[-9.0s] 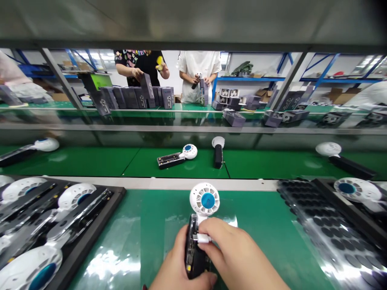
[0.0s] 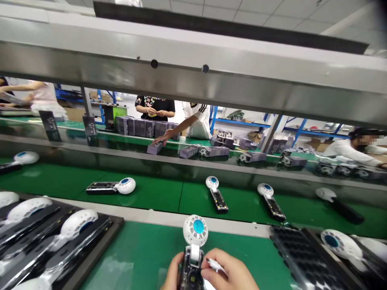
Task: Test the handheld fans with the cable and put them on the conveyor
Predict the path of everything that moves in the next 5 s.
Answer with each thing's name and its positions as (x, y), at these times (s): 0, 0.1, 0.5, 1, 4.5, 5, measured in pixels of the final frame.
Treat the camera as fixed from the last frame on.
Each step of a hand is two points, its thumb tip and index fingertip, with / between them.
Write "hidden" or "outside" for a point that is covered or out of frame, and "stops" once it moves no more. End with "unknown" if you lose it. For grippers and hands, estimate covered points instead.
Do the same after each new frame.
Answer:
white and black handheld fan: hidden hidden (195, 259) (196, 260) (161, 171) (152, 181)
white and black handheld fan: (112, 187) (112, 187) (112, 187) (112, 187) (112, 187) (199, 208)
white charging cable: (215, 264) (211, 268) (205, 282) (202, 282) hidden hidden
right hand: (210, 274)/(202, 271) (206, 274)/(199, 275) (209, 283)/(194, 284) (207, 281)/(193, 283) unknown

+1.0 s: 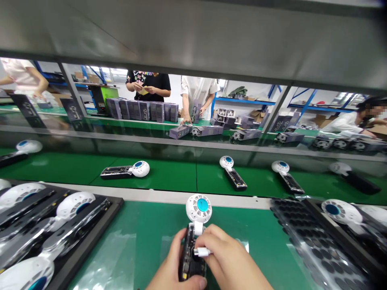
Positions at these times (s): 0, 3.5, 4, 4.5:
white and black handheld fan: (195, 236) (157, 151) (143, 159) (143, 159)
white and black handheld fan: (126, 171) (126, 171) (198, 185) (197, 240)
white charging cable: (203, 252) hidden hidden (229, 252)
left hand: (200, 282)/(189, 230) (170, 159)/(170, 155) (199, 205)/(191, 187) (203, 286)/(192, 240)

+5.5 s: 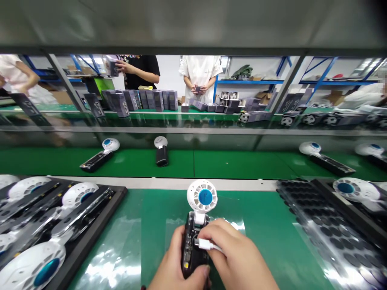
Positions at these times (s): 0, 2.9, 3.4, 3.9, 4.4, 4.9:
white and black handheld fan: (198, 224) (180, 149) stops
white and black handheld fan: (101, 155) (145, 157) (183, 198) (190, 221) (193, 220) (194, 220)
white charging cable: (206, 244) hidden hidden hidden (204, 228) (204, 228)
left hand: (203, 266)/(194, 227) (151, 153)/(149, 153) (182, 193)/(182, 202) (200, 256)/(185, 211) (202, 260)/(187, 214) (202, 260)/(187, 214)

